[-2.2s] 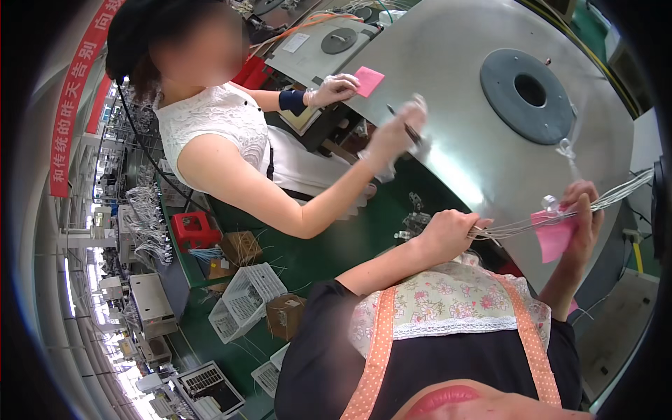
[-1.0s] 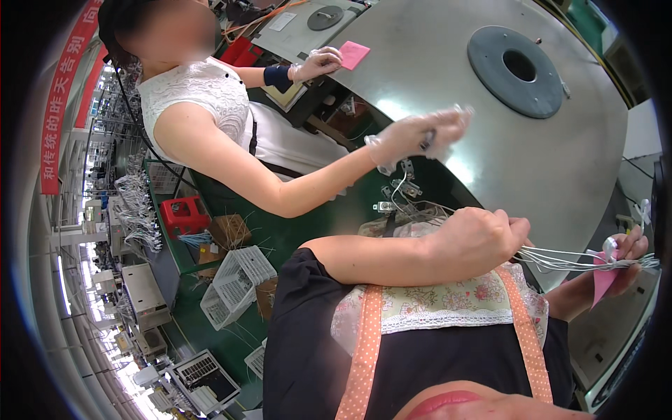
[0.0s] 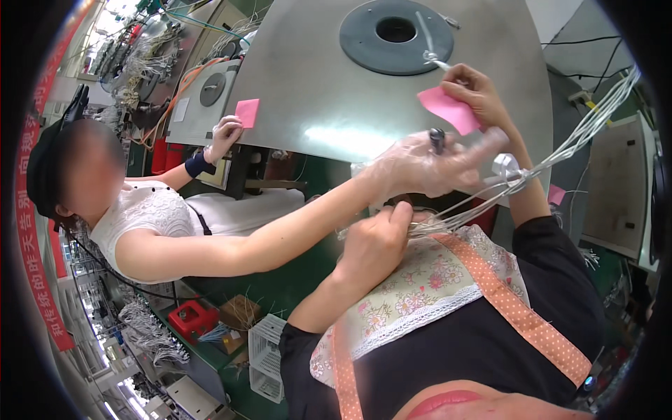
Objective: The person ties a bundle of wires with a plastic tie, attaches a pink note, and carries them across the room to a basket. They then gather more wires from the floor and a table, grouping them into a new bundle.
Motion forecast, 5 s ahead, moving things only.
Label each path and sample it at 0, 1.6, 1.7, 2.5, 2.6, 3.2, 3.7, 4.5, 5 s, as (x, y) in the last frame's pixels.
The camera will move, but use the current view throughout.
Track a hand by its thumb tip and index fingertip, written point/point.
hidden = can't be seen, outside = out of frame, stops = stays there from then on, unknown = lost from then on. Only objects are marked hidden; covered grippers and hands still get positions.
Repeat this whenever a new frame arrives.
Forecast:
bundle of white wires: (467, 212) (440, 190) (440, 190) (378, 168) (376, 158) (334, 172) (343, 209) (357, 199) (343, 219)
white plastic tie: (430, 56) (409, 82) (409, 81) (388, 36) (361, 48) (308, 200) (340, 115) hidden hidden
left hand: (405, 220)/(402, 219) (406, 199)/(392, 202) (406, 199)/(391, 202) (356, 194)/(353, 194) (355, 198)/(352, 197) (327, 195)/(286, 166) (351, 186)/(360, 211) (369, 185)/(371, 202) (395, 189)/(397, 185)
right hand: (445, 84)/(446, 82) (414, 100)/(414, 105) (415, 100)/(415, 105) (413, 77)/(392, 67) (406, 42)/(400, 60) (318, 181)/(330, 196) (357, 166)/(340, 157) (339, 163)/(329, 162) (353, 200)/(345, 187)

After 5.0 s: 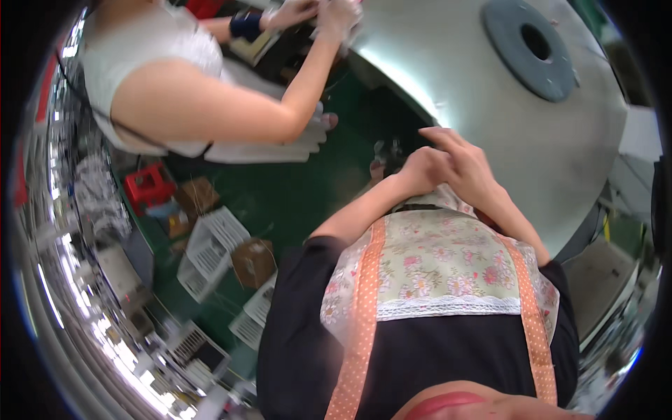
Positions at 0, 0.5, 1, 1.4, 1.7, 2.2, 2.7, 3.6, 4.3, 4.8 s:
bundle of white wires: (386, 163) (469, 176) (427, 176) (404, 162) (401, 163) (407, 173) (401, 163) (402, 158) (411, 148) (415, 137)
white plastic tie: hidden (489, 107) (450, 157) (433, 149) (429, 156) (436, 159) (439, 146) (431, 142) (421, 124) (420, 114)
pink note: hidden hidden hidden hidden hidden hidden outside outside (423, 36) (474, 117)
left hand: (453, 168)/(456, 165) (478, 173)/(470, 176) (448, 162)/(453, 161) (429, 148)/(435, 158) (424, 148)/(429, 164) (434, 154)/(424, 181) (425, 145)/(418, 173) (428, 146)/(415, 165) (433, 155)/(417, 152) (436, 154)/(418, 141)
right hand: (431, 159)/(426, 140) (490, 144)/(484, 144) (477, 154)/(474, 176) (443, 170)/(456, 161) (432, 164)/(440, 157) (442, 158)/(445, 162) (452, 143)/(450, 154) (464, 126)/(456, 137) (421, 33)/(436, 27) (473, 110)/(471, 100)

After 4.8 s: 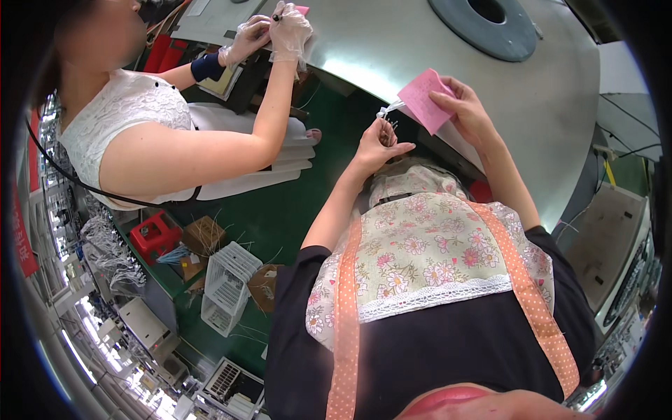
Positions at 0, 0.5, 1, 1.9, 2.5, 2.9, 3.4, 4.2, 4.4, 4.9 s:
bundle of white wires: (387, 134) (388, 138) (384, 137) (383, 132) (384, 132) (380, 133) (381, 137) (363, 120) (354, 120) (362, 125)
white plastic tie: (386, 110) (391, 113) (394, 118) (392, 109) (391, 110) (387, 116) (386, 127) (376, 113) (368, 107) (383, 117)
pink note: (426, 101) (414, 153) (418, 147) (411, 137) (414, 139) (402, 144) (405, 144) (395, 144) (388, 144) (378, 155)
left hand: (411, 146)/(391, 137) (398, 154)/(396, 137) (403, 151)/(396, 142) (404, 138)/(397, 133) (404, 140)/(396, 133) (397, 141)/(392, 140) (392, 145)/(397, 136) (379, 130)/(381, 129) (366, 120)/(373, 127) (374, 123)/(387, 133)
right hand: (434, 93)/(430, 83) (419, 147)/(412, 136) (418, 142)/(421, 139) (412, 133)/(415, 125) (415, 139)/(419, 120) (411, 152)/(403, 141) (405, 144)/(405, 137) (395, 138)/(396, 132) (384, 141)/(385, 132) (371, 151)/(371, 146)

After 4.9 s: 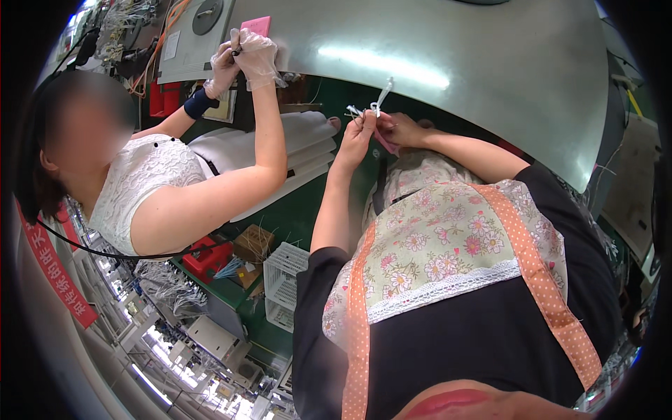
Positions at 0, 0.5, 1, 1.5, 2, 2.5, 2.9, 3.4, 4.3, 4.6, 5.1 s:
bundle of white wires: (359, 118) (371, 122) (348, 113) (354, 120) (357, 117) (367, 117) (367, 119) (370, 108) (383, 123) (402, 150) (351, 137)
white plastic tie: (378, 104) (376, 107) (352, 95) (346, 90) (359, 100) (373, 100) (395, 97) (432, 94) (408, 140) (412, 141) (362, 102)
pink note: (386, 141) (396, 148) (379, 130) (378, 125) (381, 116) (393, 125) (402, 132) (414, 142) (398, 150) (384, 142) (360, 130)
left hand: (370, 113)/(388, 119) (402, 130)/(381, 121) (371, 103)/(360, 112) (356, 103)/(360, 109) (373, 112)/(371, 113) (382, 125)/(380, 116) (395, 118)/(388, 106) (408, 121)/(400, 101) (401, 115)/(403, 135) (394, 113)/(383, 101) (318, 88)/(345, 111)
right hand: (382, 135)/(380, 131) (383, 142)/(381, 135) (382, 136)/(374, 126) (376, 125)/(376, 121) (381, 112)/(379, 110) (378, 119)/(377, 117) (356, 122)/(351, 107) (330, 134)/(333, 136) (322, 141)/(309, 136) (343, 138)/(330, 115) (349, 48)/(340, 43)

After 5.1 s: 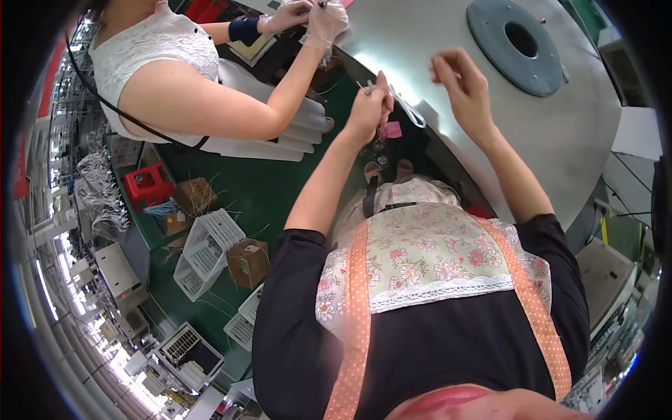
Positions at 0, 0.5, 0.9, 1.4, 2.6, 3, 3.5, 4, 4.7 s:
bundle of white wires: (379, 131) (408, 111) (409, 117) (403, 123) (396, 115) (393, 118) (394, 128) (356, 141) (284, 206)
white plastic tie: (407, 108) (370, 39) (432, 137) (423, 149) (406, 145) (404, 148) (403, 157) (395, 160) (324, 184)
pink note: (391, 130) (399, 108) (423, 104) (420, 115) (415, 112) (413, 117) (406, 134) (377, 149) (300, 189)
left hand: (379, 74)/(387, 107) (375, 80)/(384, 61) (419, 115)/(409, 142) (412, 122)/(403, 145) (403, 113)/(394, 133) (400, 116)/(391, 134) (398, 122)/(392, 137) (371, 149)/(375, 158) (305, 190)/(314, 195)
right hand: (445, 61)/(436, 52) (402, 99)/(407, 102) (414, 74)/(410, 77) (439, 67)/(436, 70) (446, 45)/(453, 31) (474, 58)/(474, 51) (451, 76)/(472, 89) (441, 91)/(437, 86) (330, 183)/(333, 184)

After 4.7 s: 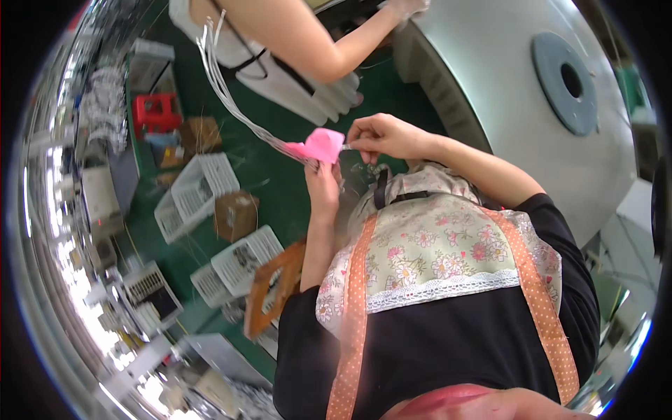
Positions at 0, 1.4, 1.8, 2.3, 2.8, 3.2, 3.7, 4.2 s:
bundle of white wires: (299, 157) (260, 253) (251, 245) (244, 251) (244, 277) (217, 272) (213, 262) (201, 237)
white plastic tie: (348, 147) (293, 208) (280, 220) (281, 214) (287, 207) (268, 234) (281, 207) hidden
pink note: (320, 146) (257, 229) (254, 220) (234, 231) (235, 255) (208, 259) (215, 244) (170, 218)
left hand: (326, 148)/(332, 156) (283, 210)/(288, 210) (272, 204)/(280, 202) (254, 213)/(264, 208) (253, 233)/(264, 230) (233, 230)/(242, 231) (224, 238)/(235, 224) (310, 238)/(274, 214)
right hand: (356, 147)/(357, 150) (306, 209)/(287, 199) (303, 205)/(298, 205) (284, 196)/(286, 190) (299, 155)/(302, 151) (292, 206)/(303, 201) (302, 210)/(292, 192) (262, 249)/(268, 240)

